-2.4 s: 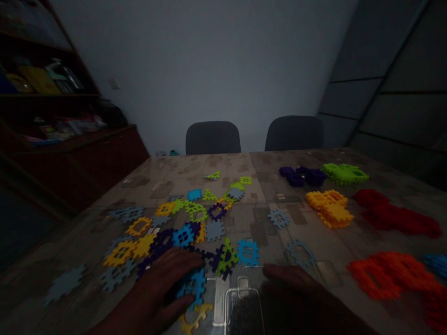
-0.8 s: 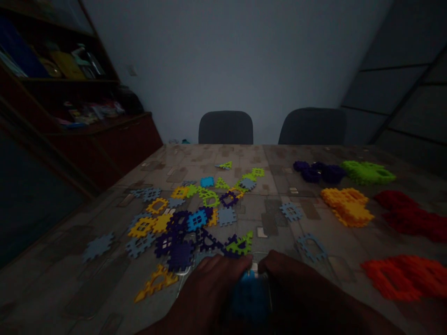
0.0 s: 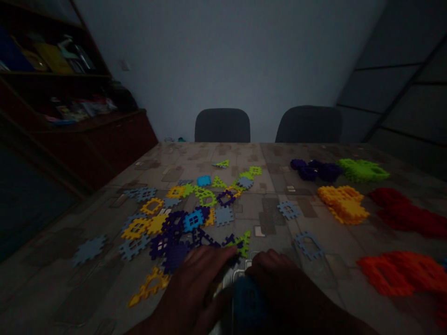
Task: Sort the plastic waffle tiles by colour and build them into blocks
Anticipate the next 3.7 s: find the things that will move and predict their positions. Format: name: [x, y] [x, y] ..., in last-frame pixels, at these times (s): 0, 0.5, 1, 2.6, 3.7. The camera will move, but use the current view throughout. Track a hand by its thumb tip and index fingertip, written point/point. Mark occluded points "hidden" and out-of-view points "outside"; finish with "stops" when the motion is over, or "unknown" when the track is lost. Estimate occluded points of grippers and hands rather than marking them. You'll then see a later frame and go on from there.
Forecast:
blue square window tile: [193, 221] [193, 221] [195, 214] [245, 297] [245, 298]
left hand: [233, 288]/[235, 251] [185, 219]/[186, 203] [191, 215]/[197, 212] [212, 284]/[228, 284] [208, 282]/[228, 285]
right hand: [255, 293]/[249, 280] [267, 284]/[254, 288] [262, 299]/[248, 272] [256, 300]/[246, 297] [247, 292]/[249, 287]

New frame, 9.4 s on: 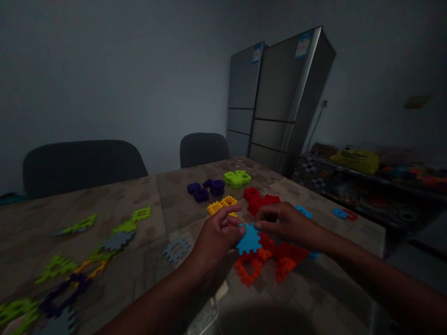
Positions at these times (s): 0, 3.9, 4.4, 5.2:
right hand: [253, 224]/[260, 230] [318, 215]/[309, 209] [256, 298]/[243, 279] outside

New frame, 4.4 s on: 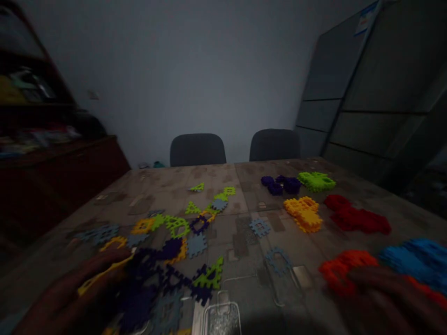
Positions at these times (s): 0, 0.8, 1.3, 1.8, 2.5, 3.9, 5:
large green triangle tile: [211, 274] [212, 274] [231, 268] [236, 277] [248, 289] [235, 309] [244, 309]
green openwork tile: [176, 224] [176, 224] [176, 224] [176, 224] [178, 222] [201, 305] [219, 311]
right hand: [346, 311]/[331, 282] [232, 295]/[210, 284] [240, 277]/[223, 264] [245, 277]/[223, 274] [249, 271]/[228, 270] [244, 319]/[236, 299] [234, 278]/[234, 287]

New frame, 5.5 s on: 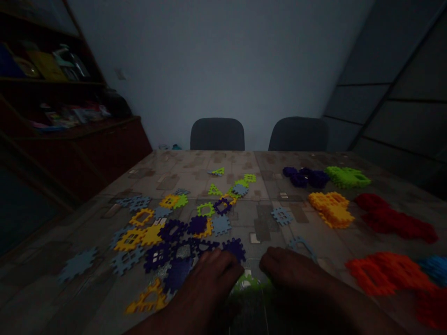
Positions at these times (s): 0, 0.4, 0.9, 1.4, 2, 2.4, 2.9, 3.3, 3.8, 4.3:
large green triangle tile: [271, 281] [273, 278] hidden hidden [262, 275] [264, 281] [265, 283] [262, 281] stops
small green triangle tile: [214, 191] [214, 191] [214, 191] [214, 191] [214, 191] [214, 191] [214, 191] [214, 191] [212, 198] [229, 243]
left hand: [225, 301]/[247, 276] [228, 303]/[242, 276] [213, 255]/[222, 250] [216, 266]/[229, 265] [221, 275]/[234, 270] [222, 277]/[237, 266] [217, 274]/[232, 266] [205, 198]/[207, 192] [211, 201]/[207, 199] [219, 248]/[227, 244]
right hand: [280, 291]/[262, 273] [282, 294]/[264, 271] [245, 306]/[230, 281] [246, 290]/[237, 281] [271, 279]/[264, 265] [277, 295]/[255, 268] [276, 291]/[253, 274] unknown

